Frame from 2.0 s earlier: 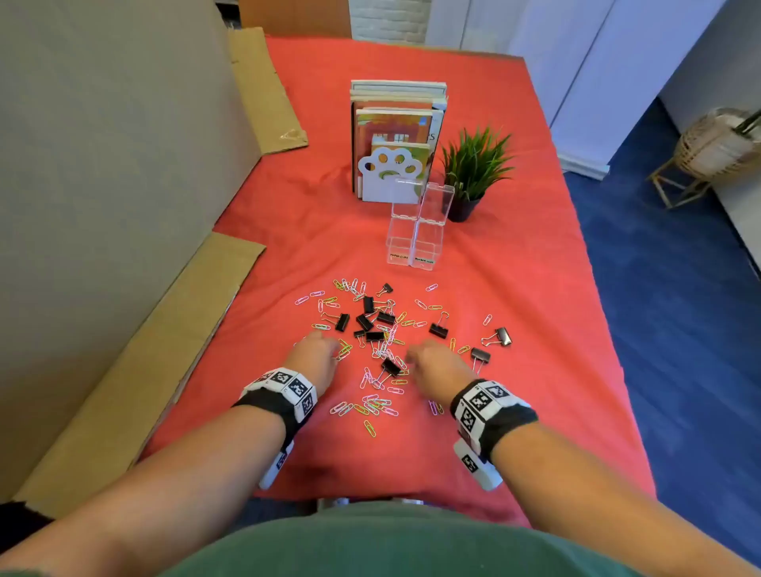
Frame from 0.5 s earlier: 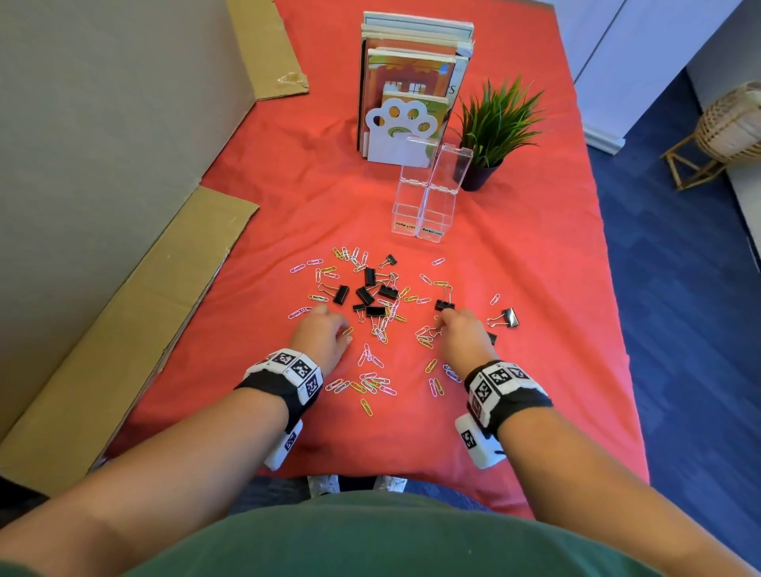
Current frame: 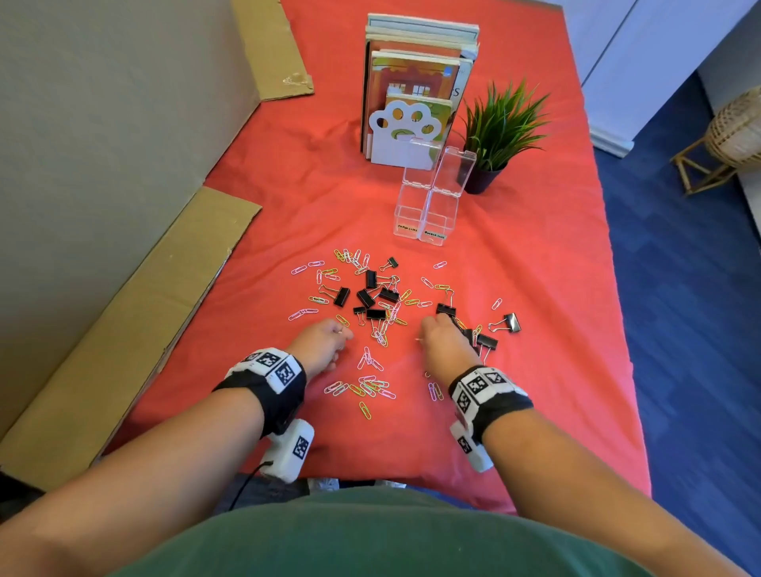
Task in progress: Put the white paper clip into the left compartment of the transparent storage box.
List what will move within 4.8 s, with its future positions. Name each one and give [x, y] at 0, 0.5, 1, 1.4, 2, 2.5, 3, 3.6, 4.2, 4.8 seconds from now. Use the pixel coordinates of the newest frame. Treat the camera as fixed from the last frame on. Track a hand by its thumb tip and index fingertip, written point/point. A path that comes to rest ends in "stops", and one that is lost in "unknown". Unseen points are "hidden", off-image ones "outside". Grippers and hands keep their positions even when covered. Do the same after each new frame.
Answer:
bunch of coloured paper clips: hidden hidden [356, 349] [354, 351] [350, 355] [346, 361] [343, 367] hidden hidden [350, 362]
bunch of coloured paper clips: hidden [455, 349] [452, 358] [449, 365] [444, 376] [451, 369] [457, 363] [428, 367] [427, 361] [426, 354]
left hand: [340, 339]/[354, 340] [370, 358]/[377, 347] [355, 342]/[368, 345] [382, 357]/[379, 357] [356, 345]/[363, 346] [349, 398]/[337, 394] [355, 352]/[360, 357] [367, 371]/[363, 380] [363, 379]/[346, 384] [356, 355]/[360, 357]
right hand: [434, 341]/[425, 333] [447, 335]/[445, 333] [428, 352]/[427, 347] [439, 371]/[444, 380] [446, 372]/[443, 365] [426, 356]/[432, 349] [449, 347]/[441, 342] [432, 369]/[428, 368] [378, 385]/[384, 372] [422, 355]/[415, 350]

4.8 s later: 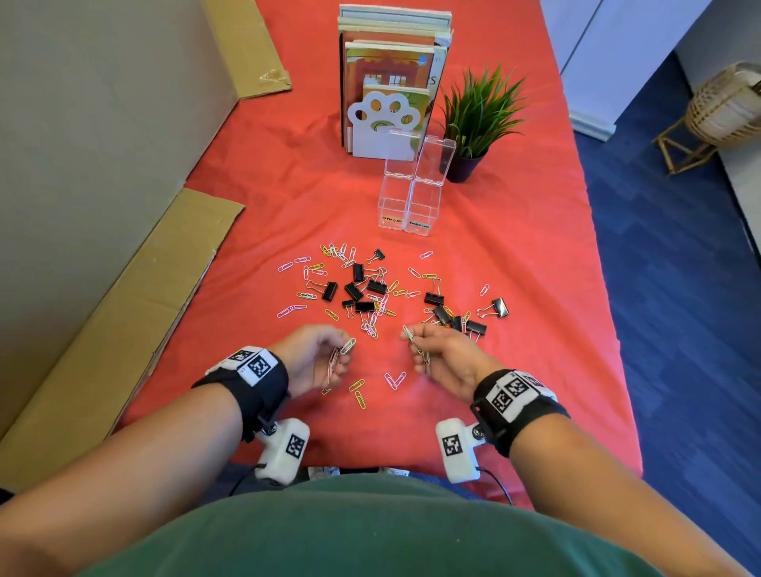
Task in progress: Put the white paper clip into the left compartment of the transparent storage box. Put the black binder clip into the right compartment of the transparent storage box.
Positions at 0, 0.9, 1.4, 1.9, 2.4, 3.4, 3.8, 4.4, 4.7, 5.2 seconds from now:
transparent storage box: [414, 186] [414, 186] [414, 186] [414, 186] [414, 186] [414, 186] [414, 186] [414, 186] [414, 186] [423, 218]
black binder clip: [377, 287] [377, 287] [377, 287] [377, 287] [377, 287] [377, 287] [377, 287] [413, 246] [418, 222] [435, 242]
black binder clip: [358, 272] [358, 272] [358, 272] [358, 272] [358, 272] [358, 272] [356, 268] [362, 275] [354, 273] [377, 249]
bunch of coloured paper clips: [340, 355] [367, 262] [381, 216] [386, 154] stops
bunch of coloured paper clips: [415, 343] [438, 318] [450, 305] [441, 271] hidden hidden hidden hidden hidden hidden
left hand: [345, 347]/[348, 348] [363, 355]/[361, 357] [384, 230]/[389, 225] [368, 193]/[372, 182] [342, 285]/[350, 278] [362, 296]/[356, 291] [358, 288]/[358, 280] [363, 277]/[363, 260] [351, 270]/[354, 263] [369, 234]/[374, 225]
right hand: [411, 344]/[404, 338] [412, 352]/[404, 352] [451, 306]/[436, 293] [447, 269]/[437, 259] [422, 201]/[410, 201] [421, 306]/[428, 288] [409, 284]/[401, 276] [416, 245]/[408, 243] [429, 227]/[423, 220] [440, 239]/[430, 237]

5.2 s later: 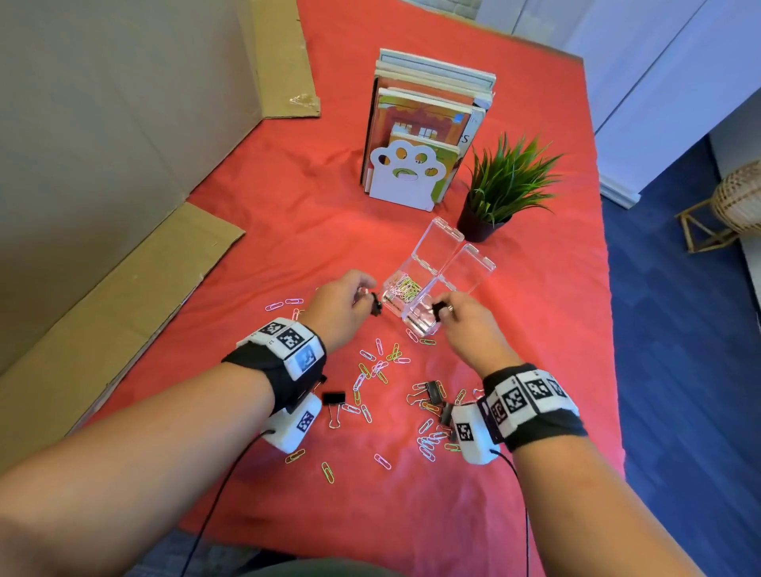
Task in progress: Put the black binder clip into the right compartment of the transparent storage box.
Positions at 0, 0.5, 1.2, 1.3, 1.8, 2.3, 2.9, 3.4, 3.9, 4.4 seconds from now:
transparent storage box: [432, 280] [444, 277] [435, 278] [435, 278] [426, 244] stops
black binder clip: [440, 310] [451, 297] hidden hidden hidden hidden hidden hidden hidden hidden
small black binder clip: [376, 308] [376, 308] [376, 308] [376, 308] [376, 308] [395, 325] [421, 349] hidden hidden hidden
black binder clip: hidden hidden hidden hidden [309, 341] [313, 334] [323, 326] [311, 356] hidden hidden
black binder clip: [333, 397] [333, 397] [333, 397] [333, 397] [333, 397] [333, 397] [333, 397] [327, 411] [395, 356] hidden
left hand: [369, 294]/[376, 284] [417, 280]/[417, 284] [338, 294]/[350, 275] [315, 301]/[328, 280] [297, 325]/[308, 299] [316, 338]/[319, 326] [319, 316]/[335, 313] [323, 371]/[322, 360] [327, 372]/[328, 367] [330, 376]/[325, 374]
right hand: [446, 311]/[435, 305] [451, 294]/[448, 285] [456, 307]/[462, 320] [443, 319]/[441, 335] [449, 292]/[448, 286] [373, 320]/[368, 308] [424, 342]/[414, 336] [334, 408]/[340, 387] [398, 351]/[402, 342] [453, 251]/[451, 252]

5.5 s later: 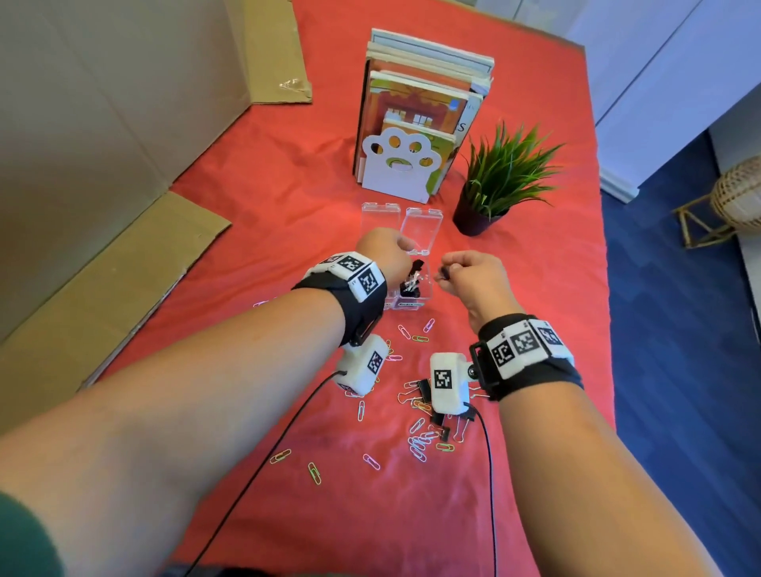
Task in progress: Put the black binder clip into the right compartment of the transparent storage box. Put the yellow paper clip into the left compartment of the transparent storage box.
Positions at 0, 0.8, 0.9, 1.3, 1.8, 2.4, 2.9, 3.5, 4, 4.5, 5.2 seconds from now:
bunch of yellow and white paper clips: hidden hidden hidden hidden [378, 365] [392, 373] [395, 375] [399, 378] [407, 376] [416, 374] hidden
left hand: [398, 255]/[412, 246] [254, 309]/[261, 298] [261, 306]/[269, 289] [261, 314]/[270, 312] [306, 348]/[305, 345] [339, 352]/[341, 351] [343, 368]/[340, 367] [334, 337]/[336, 353] [331, 367]/[326, 368] [336, 366]/[334, 375] [356, 372]/[347, 370]
right hand: [456, 272]/[440, 260] [395, 263]/[397, 264] [352, 287]/[343, 281] [334, 326]/[321, 314] [384, 357]/[378, 356] [406, 385]/[386, 357] [378, 386]/[376, 369] [401, 353]/[393, 359] [379, 360]/[388, 343] [411, 362]/[404, 356] [391, 394]/[392, 380]

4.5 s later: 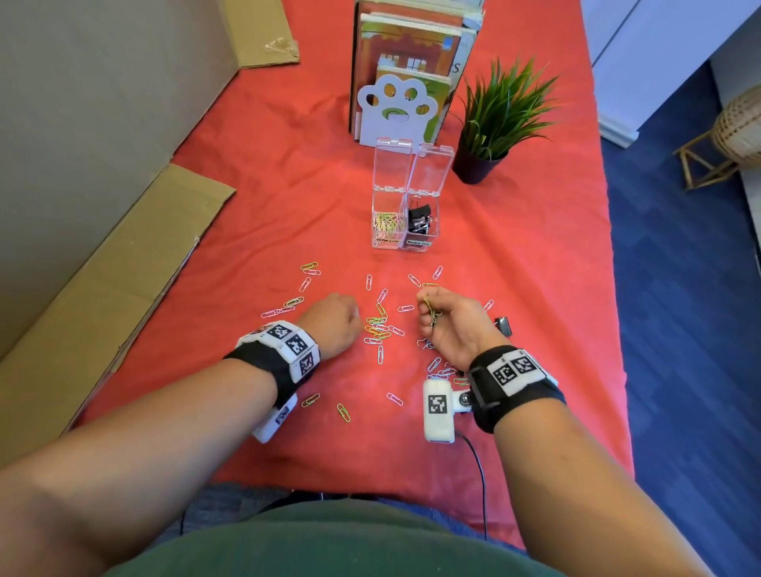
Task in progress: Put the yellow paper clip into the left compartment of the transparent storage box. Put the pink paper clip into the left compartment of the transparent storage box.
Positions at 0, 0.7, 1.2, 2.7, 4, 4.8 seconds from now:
bunch of yellow and white paper clips: [430, 313] hidden hidden [424, 330] [422, 242] [385, 220]
left hand: [354, 314]/[352, 324] [373, 319]/[364, 319] [377, 303]/[374, 318] [373, 334]/[370, 332] [347, 254]/[359, 247] [312, 395]/[319, 392]
right hand: [424, 303]/[418, 297] [408, 337]/[407, 326] [418, 329]/[411, 315] [430, 331]/[424, 333] [421, 227]/[405, 224] [402, 393]/[389, 379]

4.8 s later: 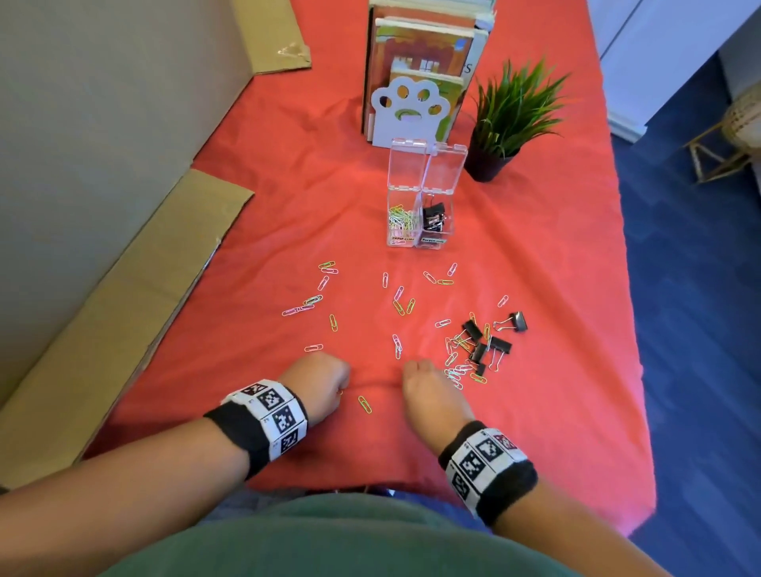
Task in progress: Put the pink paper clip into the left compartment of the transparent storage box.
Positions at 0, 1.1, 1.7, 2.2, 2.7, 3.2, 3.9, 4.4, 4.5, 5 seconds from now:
bunch of yellow and pink paper clips: hidden hidden hidden hidden [278, 350] [286, 332] [297, 307] [307, 303] [306, 295] [299, 288]
left hand: [334, 390]/[340, 388] [317, 373]/[330, 363] [310, 320]/[318, 325] [306, 354]/[309, 358] [280, 349]/[297, 342] [273, 390]/[268, 382] [304, 287]/[310, 289] [307, 298]/[297, 304] [305, 290]/[299, 301] [298, 274]/[307, 270]
right hand: [422, 388]/[408, 374] [366, 398]/[371, 398] [396, 330]/[391, 328] [411, 307]/[414, 293] [416, 320]/[411, 307] [409, 314]/[409, 316] [411, 284]/[412, 287] [402, 295]/[399, 292] [403, 286]/[392, 286] [385, 283]/[391, 265]

